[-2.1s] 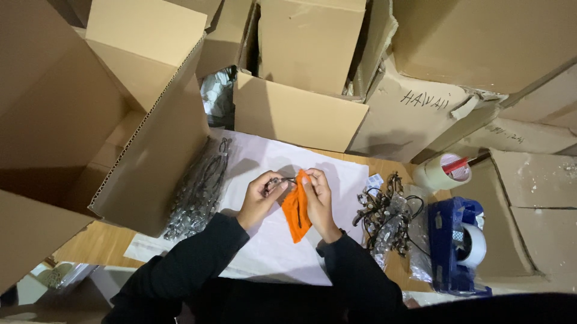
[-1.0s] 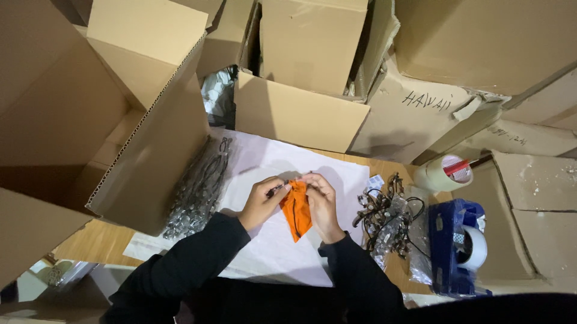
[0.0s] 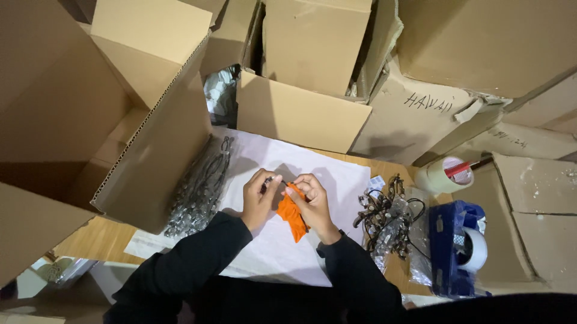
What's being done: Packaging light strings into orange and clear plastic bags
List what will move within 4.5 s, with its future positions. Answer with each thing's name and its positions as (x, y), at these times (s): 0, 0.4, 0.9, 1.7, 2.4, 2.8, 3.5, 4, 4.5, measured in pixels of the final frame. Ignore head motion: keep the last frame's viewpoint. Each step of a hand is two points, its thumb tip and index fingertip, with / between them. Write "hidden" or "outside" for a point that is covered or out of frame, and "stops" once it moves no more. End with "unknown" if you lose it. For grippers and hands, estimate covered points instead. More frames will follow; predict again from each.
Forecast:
orange cloth: (291, 212) (293, 216) (296, 221) (289, 211) (306, 194) (317, 189) (288, 201) (293, 202) (312, 193)
black cord string with silver beads: (278, 182) (254, 169) (253, 172) (277, 183) (286, 182) (269, 178) (271, 188) (258, 168) (262, 162)
left hand: (279, 176)/(278, 185) (241, 159)/(246, 169) (233, 153)/(240, 164) (285, 179)/(285, 184) (286, 180)/(287, 187) (261, 171)/(265, 180) (276, 184)/(281, 182) (246, 160)/(249, 163) (244, 159)/(249, 165)
right hand: (285, 190)/(292, 183) (282, 195)/(291, 192) (285, 196)/(295, 196) (284, 191)/(290, 186) (324, 168)/(326, 166) (348, 171)/(354, 168) (289, 190)/(293, 184) (300, 184)/(300, 181) (338, 171)/(343, 172)

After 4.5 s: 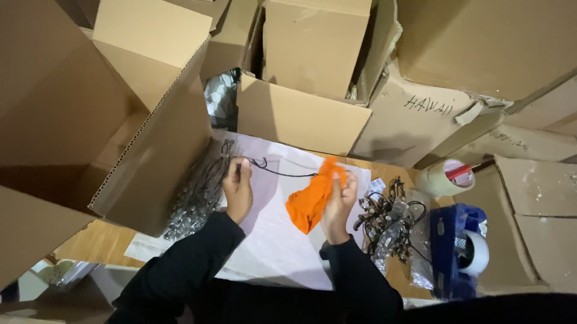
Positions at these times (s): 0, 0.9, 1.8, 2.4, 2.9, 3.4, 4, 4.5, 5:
orange cloth: (312, 197) (291, 202) (319, 175) (315, 178) stops
black cord string with silver beads: (262, 166) (276, 183) (268, 184) (298, 200) (311, 195) (287, 208) (289, 211) stops
left hand: (244, 163)/(249, 169) (264, 171)/(267, 179) (264, 179)/(267, 185) (304, 235)/(301, 234) (310, 225)/(305, 218) (275, 190)/(281, 189) (285, 195)/(294, 188) (291, 200)/(296, 192) (289, 198)/(296, 195)
right hand: (338, 175)/(343, 176) (293, 197)/(292, 192) (295, 190)/(293, 181) (294, 185)/(291, 180) (310, 186)/(312, 183) (282, 203)/(282, 200) (297, 193)/(294, 196) (299, 191)/(297, 195) (294, 198)/(296, 195)

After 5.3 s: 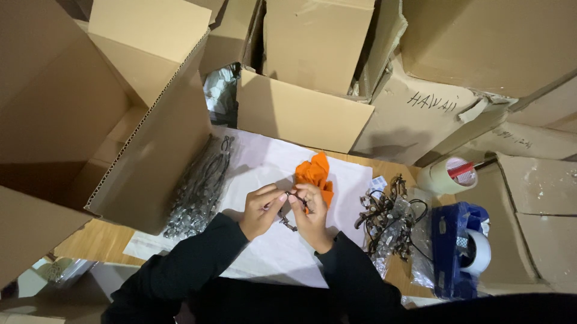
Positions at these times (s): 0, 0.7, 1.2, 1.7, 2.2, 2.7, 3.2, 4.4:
black cord string with silver beads: (289, 209) (289, 208) (290, 208) (291, 208) (289, 208) (290, 206) (289, 207) (341, 238)
left hand: (284, 195)/(290, 200) (284, 191)/(288, 188) (288, 193)/(290, 190) (294, 197)/(289, 191) (291, 191)/(291, 191) (290, 190)/(293, 189) (288, 192)/(290, 190) (323, 240)/(327, 239)
right hand: (292, 195)/(298, 186) (292, 192)/(291, 190) (298, 191)/(294, 191) (297, 191)/(294, 190) (298, 190)/(296, 188) (297, 188)/(291, 186) (288, 194)/(285, 182) (358, 246)/(360, 244)

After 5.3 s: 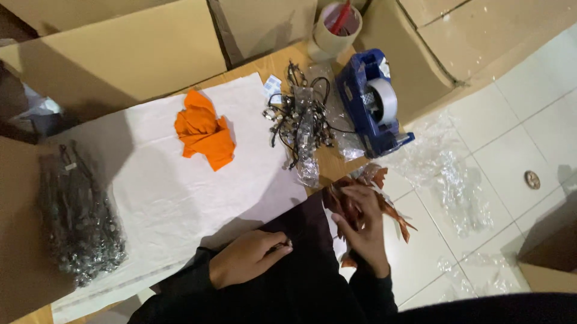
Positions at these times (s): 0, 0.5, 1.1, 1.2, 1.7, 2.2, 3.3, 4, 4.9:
black cord string with silver beads: (281, 244) (295, 226) (308, 216) (309, 212) (341, 202) (348, 199) (235, 211) (206, 216) (211, 214)
long clear plastic sleeve: (306, 137) (306, 137) (306, 137) (306, 137) (306, 137) (306, 147) (163, 143) (134, 159) (167, 186)
left hand: (293, 250)/(281, 254) (300, 234)/(303, 218) (317, 214)/(316, 212) (318, 212)/(317, 203) (306, 187)/(318, 173) (307, 174)/(316, 168) (199, 218)/(177, 198) (166, 234)/(131, 217) (175, 220)/(163, 204)
right hand: (334, 212)/(342, 189) (292, 226)/(287, 206) (308, 225)/(297, 220) (309, 221)/(305, 223) (340, 201)/(335, 210) (351, 196)/(347, 206) (239, 225)/(251, 232) (196, 219)/(205, 225) (202, 218)/(211, 227)

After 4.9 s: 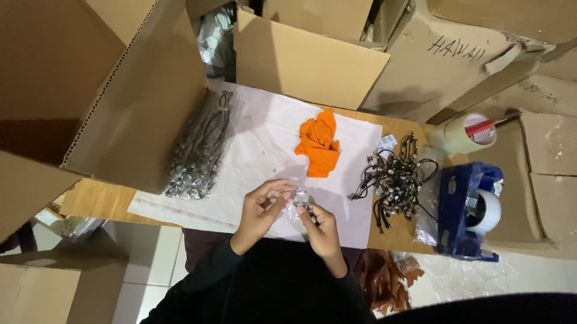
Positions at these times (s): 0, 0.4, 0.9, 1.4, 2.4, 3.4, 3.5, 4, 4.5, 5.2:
black cord string with silver beads: (307, 210) (314, 208) (317, 224) (322, 224) (332, 221) (339, 224) (340, 224) (340, 228) (342, 232) (351, 230)
long clear plastic sleeve: (275, 167) (272, 166) (282, 173) (291, 183) (300, 178) (305, 181) (304, 182) (305, 183) (307, 186) (316, 189)
left hand: (289, 197)/(291, 180) (297, 196)/(282, 165) (304, 197)/(295, 171) (317, 207)/(300, 176) (325, 196)/(314, 178) (325, 204)/(313, 168) (326, 206)/(314, 169) (328, 209)/(316, 172) (330, 210)/(320, 176) (339, 222)/(335, 185)
right hand: (299, 208)/(299, 220) (321, 209)/(308, 221) (316, 221)/(314, 239) (315, 223)/(310, 222) (329, 223)/(330, 219) (336, 225)/(337, 226) (336, 225)/(338, 226) (336, 226)/(337, 224) (337, 230)/(338, 229) (344, 223)/(345, 221)

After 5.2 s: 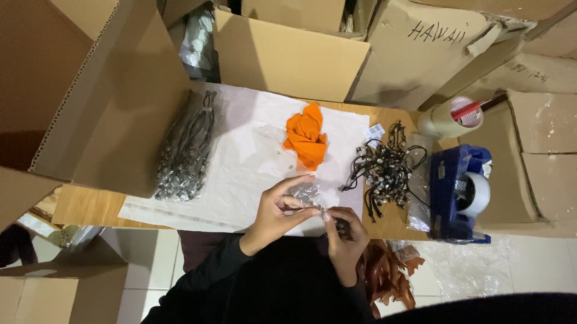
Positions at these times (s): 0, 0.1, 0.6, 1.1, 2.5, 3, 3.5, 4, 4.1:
black cord string with silver beads: (334, 221) (334, 221) (332, 223) (333, 222) (332, 216) (328, 215) (353, 228) (345, 212) (336, 214)
long clear plastic sleeve: (296, 183) (294, 182) (290, 182) (291, 183) (305, 188) (304, 186) (294, 190) (312, 217) (309, 221)
left hand: (319, 214)/(314, 177) (318, 213)/(311, 177) (313, 206)/(301, 175) (314, 207)/(302, 172) (322, 215)/(313, 175) (320, 215)/(308, 173) (305, 245)/(307, 198) (324, 222)/(325, 225) (317, 222)/(321, 225)
right hand: (327, 214)/(328, 213) (328, 214)/(329, 217) (326, 217)/(327, 219) (328, 214)/(328, 219) (329, 213)/(327, 213) (325, 213)/(321, 208) (344, 222)/(343, 218) (343, 220)/(336, 189) (342, 217)/(336, 206)

